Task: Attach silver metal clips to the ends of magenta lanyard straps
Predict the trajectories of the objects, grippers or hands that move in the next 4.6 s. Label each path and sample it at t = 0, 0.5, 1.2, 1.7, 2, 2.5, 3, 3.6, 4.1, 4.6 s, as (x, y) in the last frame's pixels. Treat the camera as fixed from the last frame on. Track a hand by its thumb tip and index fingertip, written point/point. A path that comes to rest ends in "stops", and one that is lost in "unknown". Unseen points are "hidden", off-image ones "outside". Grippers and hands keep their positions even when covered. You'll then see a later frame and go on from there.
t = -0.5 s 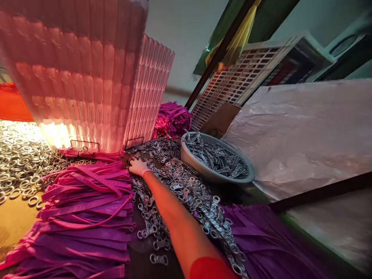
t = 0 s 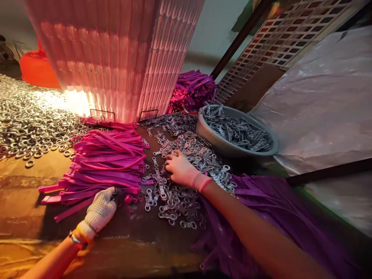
silver metal clip: hidden hidden hidden (211, 192) (114, 224) (104, 225) (99, 218) (103, 208) (104, 213) (110, 220)
handful of silver rings: (115, 198) (101, 236) (90, 239) (97, 241) (99, 244) (84, 255) (88, 243) (87, 230) (91, 239) (96, 229)
pile of silver clips: (186, 170) (186, 186) (180, 180) stops
left hand: (120, 195)/(121, 199) (113, 219)/(116, 217) (100, 215)/(103, 224) (109, 219)/(110, 229) (110, 221)/(111, 235) (97, 214)/(105, 225) (97, 215)/(107, 200) (92, 206)/(102, 206) (104, 211)/(103, 221) (105, 216)/(101, 227)
right hand: (170, 175)/(168, 174) (174, 188)/(169, 178) (169, 196)/(168, 196) (206, 197)/(204, 199) (113, 232)/(111, 220) (104, 227)/(107, 219) (103, 218)/(100, 217) (104, 212)/(104, 205) (111, 221)/(103, 214) (136, 229)/(124, 214)

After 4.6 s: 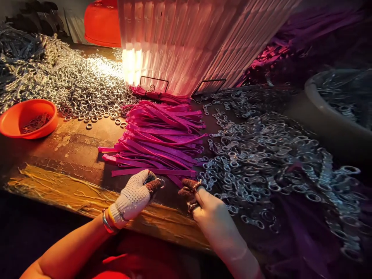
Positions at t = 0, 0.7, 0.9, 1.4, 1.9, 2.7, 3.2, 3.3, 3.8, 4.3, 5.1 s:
magenta lanyard strap: (153, 171) (153, 171) (153, 171) (141, 194) (167, 225) (165, 231) (163, 229) (166, 229) (146, 188) (143, 164) (134, 171)
silver metal clip: (166, 186) (177, 198) (174, 205) (163, 225) (169, 210) (165, 199) (164, 207) (164, 206) (177, 193) (179, 176) (184, 193)
handful of silver rings: (152, 190) (160, 210) (148, 209) (126, 211) (138, 209) hidden hidden hidden hidden hidden (149, 207)
left hand: (163, 182)/(156, 190) (176, 190)/(168, 202) (164, 187)/(159, 200) (134, 185)/(138, 183) (153, 186)/(151, 200) (170, 202)/(159, 215) (162, 210)/(152, 219) (163, 212)/(154, 221) (128, 170)/(135, 167) (144, 147)/(142, 150) (165, 193)/(161, 200)
right hand: (191, 202)/(176, 184) (177, 207)/(168, 205) (178, 196)/(168, 187) (170, 222)/(170, 229) (177, 220)/(162, 203) (173, 205)/(164, 193) (167, 216)/(170, 215) (170, 217)/(172, 217) (177, 198)/(178, 194) (173, 178)/(177, 171) (204, 187)/(206, 177)

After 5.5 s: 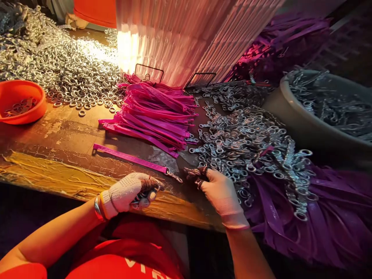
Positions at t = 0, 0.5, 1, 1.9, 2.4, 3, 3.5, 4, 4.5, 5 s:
magenta lanyard strap: hidden hidden hidden (158, 137) (148, 141) (140, 150) (140, 151) (141, 150) (138, 153) (126, 158)
silver metal clip: hidden (192, 176) (192, 172) (177, 188) (192, 172) (166, 176) (163, 177) (164, 174) (158, 185) (173, 181)
handful of silver rings: (143, 198) (157, 197) (152, 206) (159, 195) hidden hidden hidden hidden hidden (141, 182)
left hand: (161, 184)/(158, 191) (175, 186)/(168, 196) (172, 190)/(167, 200) (179, 178)/(169, 188) (182, 154)/(175, 156) (170, 170)/(156, 183) (163, 180)/(156, 187) (164, 177)/(161, 185) (144, 186)/(148, 192) (148, 156)/(159, 174)
right hand: (191, 175)/(190, 172) (205, 176)/(201, 170) (201, 185)/(197, 177) (181, 198)/(176, 198) (193, 180)/(188, 173) (173, 188)/(168, 188) (177, 189)/(170, 190) (175, 188)/(164, 169) (164, 192)/(164, 191) (201, 181)/(195, 179)

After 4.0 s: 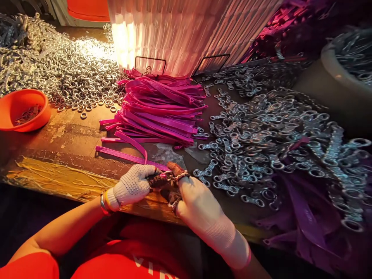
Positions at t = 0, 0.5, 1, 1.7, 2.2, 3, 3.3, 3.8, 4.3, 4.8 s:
magenta lanyard strap: (142, 150) (141, 153) (128, 157) (150, 178) stops
magenta lanyard strap: hidden hidden hidden hidden hidden hidden hidden (139, 137) (126, 137) (135, 146)
silver metal clip: (167, 176) (162, 187) (175, 185) hidden hidden hidden (179, 189) stops
silver metal clip: hidden hidden (200, 171) (159, 182) (153, 181) (172, 168) (175, 152) (187, 129) (179, 161) (169, 160)
handful of silver rings: hidden hidden (142, 185) (142, 192) (142, 198) hidden hidden hidden hidden hidden
left hand: (167, 179)/(164, 188) (147, 188)/(151, 194) (149, 157)/(161, 176) (173, 196)/(179, 180) (163, 182)/(155, 199) (163, 163)/(161, 169) (153, 142)/(156, 139) (170, 145)/(169, 141) (156, 154)/(157, 154) (152, 164)/(165, 156)
right hand: (180, 190)/(167, 170) (169, 193)/(169, 193) (212, 181)/(205, 179) (162, 189)/(154, 176) (172, 190)/(156, 177) (171, 181)/(170, 184) (180, 163)/(173, 156) (188, 138)/(180, 134) (182, 172)/(175, 167) (174, 173)/(167, 167)

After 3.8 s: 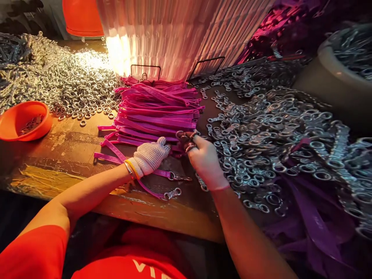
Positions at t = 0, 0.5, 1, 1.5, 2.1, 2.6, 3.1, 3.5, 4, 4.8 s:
magenta lanyard strap: (137, 143) (123, 143) (132, 151) (128, 153) (126, 153) (126, 153) (127, 153) (141, 177) (123, 170) (120, 169)
silver metal clip: (181, 135) (174, 167) (164, 166) (166, 178) (157, 168) (158, 169) (166, 174) (173, 179) (183, 186) hidden
silver metal clip: hidden hidden hidden hidden hidden hidden hidden hidden (198, 176) (165, 178)
left hand: (168, 150)/(166, 146) (154, 159)/(156, 159) (149, 170)/(162, 161) (163, 167)/(162, 170) (149, 176)/(153, 180) (147, 174)/(154, 178) (143, 171)/(155, 170) (141, 170)/(144, 171) (157, 180)/(164, 174) (159, 178)/(155, 188)
right hand: (185, 142)/(177, 139) (180, 177)/(173, 172) (172, 178)/(165, 172) (180, 191)/(166, 178) (169, 178)/(168, 186) (174, 182)/(167, 172) (170, 185)/(171, 184) (172, 194)/(169, 183) (207, 186)/(201, 183) (175, 194)/(160, 170)

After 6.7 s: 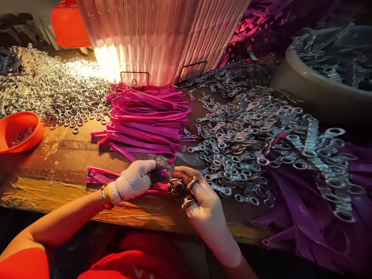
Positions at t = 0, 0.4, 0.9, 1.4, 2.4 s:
magenta lanyard strap: (131, 157) (127, 166) (129, 170) (141, 186) (118, 173)
silver metal clip: (173, 183) (159, 182) (156, 184) (175, 183) hidden
left hand: (168, 175)/(168, 177) (155, 186)/(150, 193) (151, 187)/(151, 195) (130, 188)/(142, 192) (142, 161)/(154, 171)
right hand: (182, 189)/(170, 175) (169, 193)/(163, 194) (169, 195)/(159, 178) (172, 200)/(170, 199) (165, 190)/(154, 179)

